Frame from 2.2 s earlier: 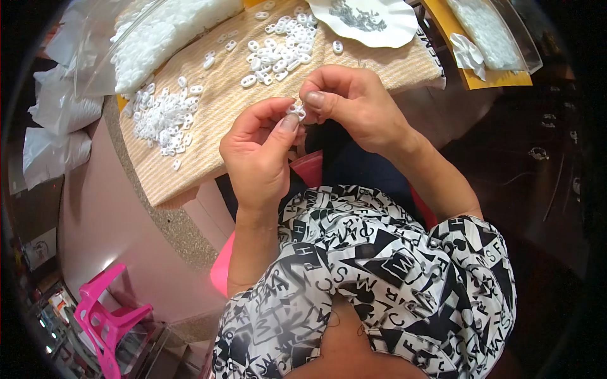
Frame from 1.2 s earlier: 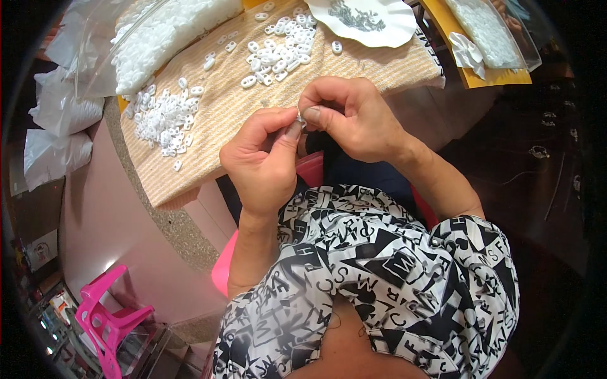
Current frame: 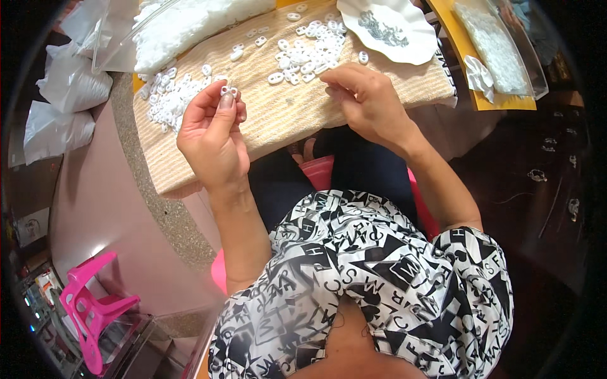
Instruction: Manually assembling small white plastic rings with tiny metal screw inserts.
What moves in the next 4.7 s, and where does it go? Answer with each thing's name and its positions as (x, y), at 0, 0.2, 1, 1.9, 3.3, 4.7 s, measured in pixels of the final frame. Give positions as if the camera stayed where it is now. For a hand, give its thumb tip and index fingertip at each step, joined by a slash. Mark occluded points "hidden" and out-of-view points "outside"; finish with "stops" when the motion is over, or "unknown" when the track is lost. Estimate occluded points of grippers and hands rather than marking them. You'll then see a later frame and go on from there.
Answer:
white plastic two-hole insert: (229, 92) (233, 92) (281, 99) (311, 108) (325, 117) (327, 124)
white oval plastic shell: hidden hidden (322, 90) (340, 95) (338, 101) (330, 113)
left hand: (229, 97)/(221, 83) (232, 98)/(225, 83) (276, 105)/(274, 87) (305, 114)/(304, 95) (326, 122)/(323, 104) (327, 132)/(320, 106)
right hand: (335, 88)/(328, 81) (318, 71)/(312, 69) (323, 96)/(320, 86) (342, 101)/(337, 95) (347, 108)/(341, 95) (341, 131)/(331, 112)

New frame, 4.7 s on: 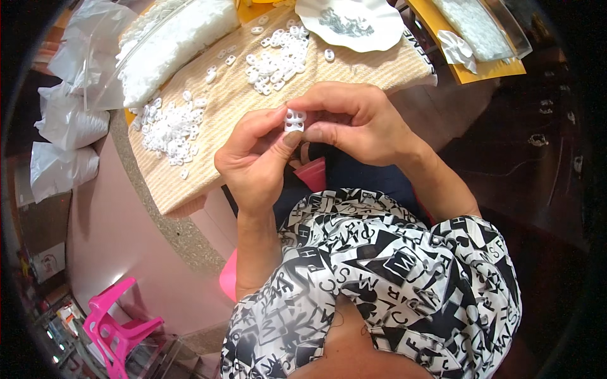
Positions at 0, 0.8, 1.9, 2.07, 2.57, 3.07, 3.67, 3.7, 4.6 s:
white plastic two-hole insert: (294, 126) (299, 124) (296, 125) (295, 117) outside hidden hidden hidden hidden
white oval plastic shell: (295, 116) (299, 114) (297, 118) (296, 110) outside hidden hidden hidden hidden
white plastic two-hole insert: hidden hidden hidden hidden hidden hidden (257, 87) (257, 86) (261, 107)
left hand: (296, 134)/(284, 111) (296, 139)/(284, 111) (296, 132)/(282, 116) (289, 129)/(276, 107) (270, 115)/(264, 102) (252, 112)/(246, 104) (258, 98)/(254, 90) (258, 96)/(254, 88) (258, 113)/(257, 104)
right hand: (308, 130)/(295, 115) (312, 131)/(294, 102) (311, 130)/(299, 109) (310, 122)/(301, 102) outside outside (337, 18)/(330, 13) (337, 18)/(330, 13) (314, 62)/(304, 62)

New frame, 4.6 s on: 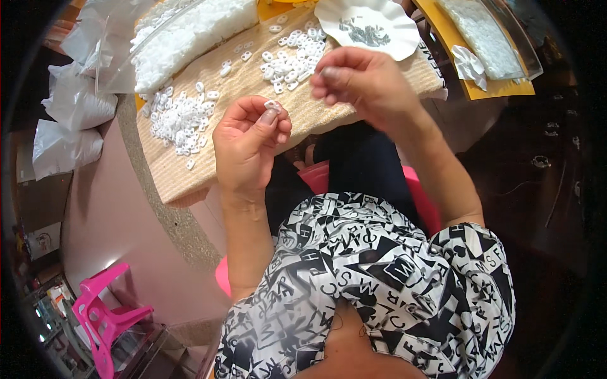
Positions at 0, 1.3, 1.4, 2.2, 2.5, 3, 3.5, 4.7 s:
white plastic two-hole insert: (273, 106) (303, 125) (303, 126) (278, 114) (252, 109) (257, 110) (259, 111) (293, 123)
left hand: (270, 111)/(269, 102) (301, 129)/(298, 118) (301, 130)/(298, 119) (277, 118)/(274, 105) (252, 115)/(249, 102) (256, 112)/(255, 104) (258, 113)/(257, 107) (288, 127)/(289, 117)
right hand: (330, 66)/(319, 66) (317, 121)/(315, 120) (318, 123)/(315, 121) (322, 97)/(309, 87) (293, 81)/(287, 79) (283, 71)/(282, 64) (279, 77)/(280, 74) (313, 113)/(303, 101)

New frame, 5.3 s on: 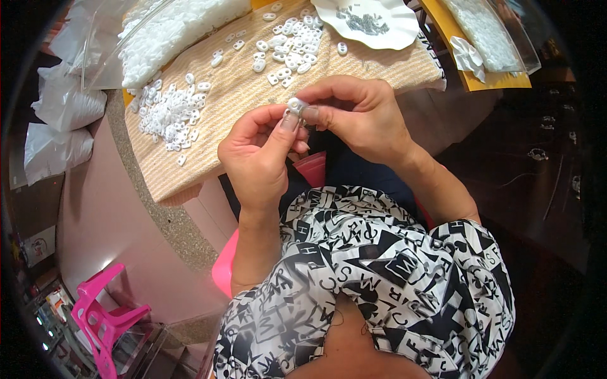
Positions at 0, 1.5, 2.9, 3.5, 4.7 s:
white plastic two-hole insert: (293, 114) (304, 128) hidden hidden hidden
white oval plastic shell: (297, 104) (305, 124) hidden hidden hidden
white plastic two-hole insert: (273, 79) (273, 79) (273, 79) (269, 80) (302, 113)
left hand: (290, 118)/(288, 106) (315, 134)/(300, 113) (255, 107)/(247, 96) (269, 86)/(266, 78) (297, 123)/(293, 112)
right hand: (309, 112)/(300, 99) (313, 125)/(309, 124) (356, 1)/outside (353, 27)/(345, 30) (317, 101)/(310, 107)

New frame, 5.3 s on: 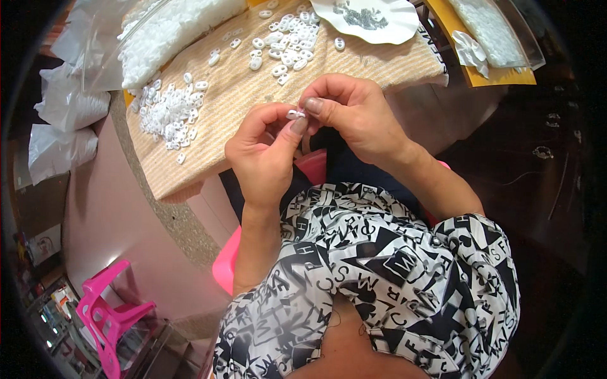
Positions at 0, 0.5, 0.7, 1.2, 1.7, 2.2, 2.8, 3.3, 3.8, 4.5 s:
white plastic two-hole insert: (296, 115) (300, 116) (300, 116) (303, 120) (302, 122) (305, 125) (297, 115) (304, 121) (300, 121) (233, 107)
left hand: (299, 118)/(294, 111) (295, 119)/(292, 106) (296, 120)/(293, 107) (299, 122)/(296, 111) (301, 123)/(298, 114) (301, 123)/(299, 116) (293, 118)/(290, 109) (303, 123)/(300, 114) (300, 121)/(296, 115) (235, 110)/(229, 101)
right hand: (310, 103)/(304, 106) (311, 97)/(304, 103) (310, 101)/(305, 108) (313, 106)/(310, 111) (308, 112)/(306, 115) (308, 113)/(306, 114) (314, 99)/(306, 98) (309, 111)/(307, 114) (306, 112)/(304, 115) (301, 56)/(289, 55)

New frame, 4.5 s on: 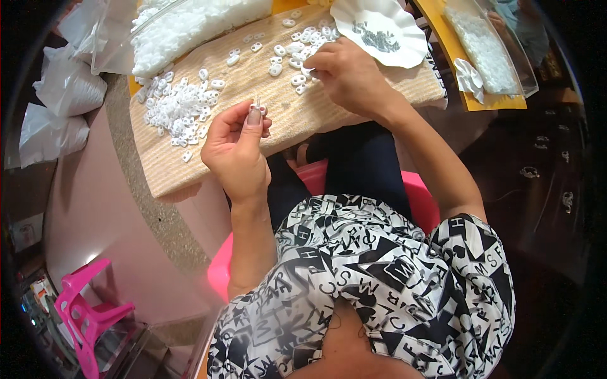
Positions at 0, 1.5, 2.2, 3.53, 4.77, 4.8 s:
white plastic two-hole insert: (258, 109) (310, 126) (316, 127) (314, 131) stops
white oval plastic shell: hidden (327, 102) (324, 111) (316, 120) (317, 131) (317, 129)
left hand: (255, 113)/(250, 103) (303, 129)/(303, 115) (312, 131)/(309, 118) (314, 137)/(303, 110) (312, 137)/(304, 121) (311, 137)/(303, 121)
right hand: (322, 70)/(310, 67) (332, 103)/(320, 102) (333, 112)/(323, 104) (325, 143)/(318, 118) (325, 140)/(325, 124) (326, 140)/(325, 121)

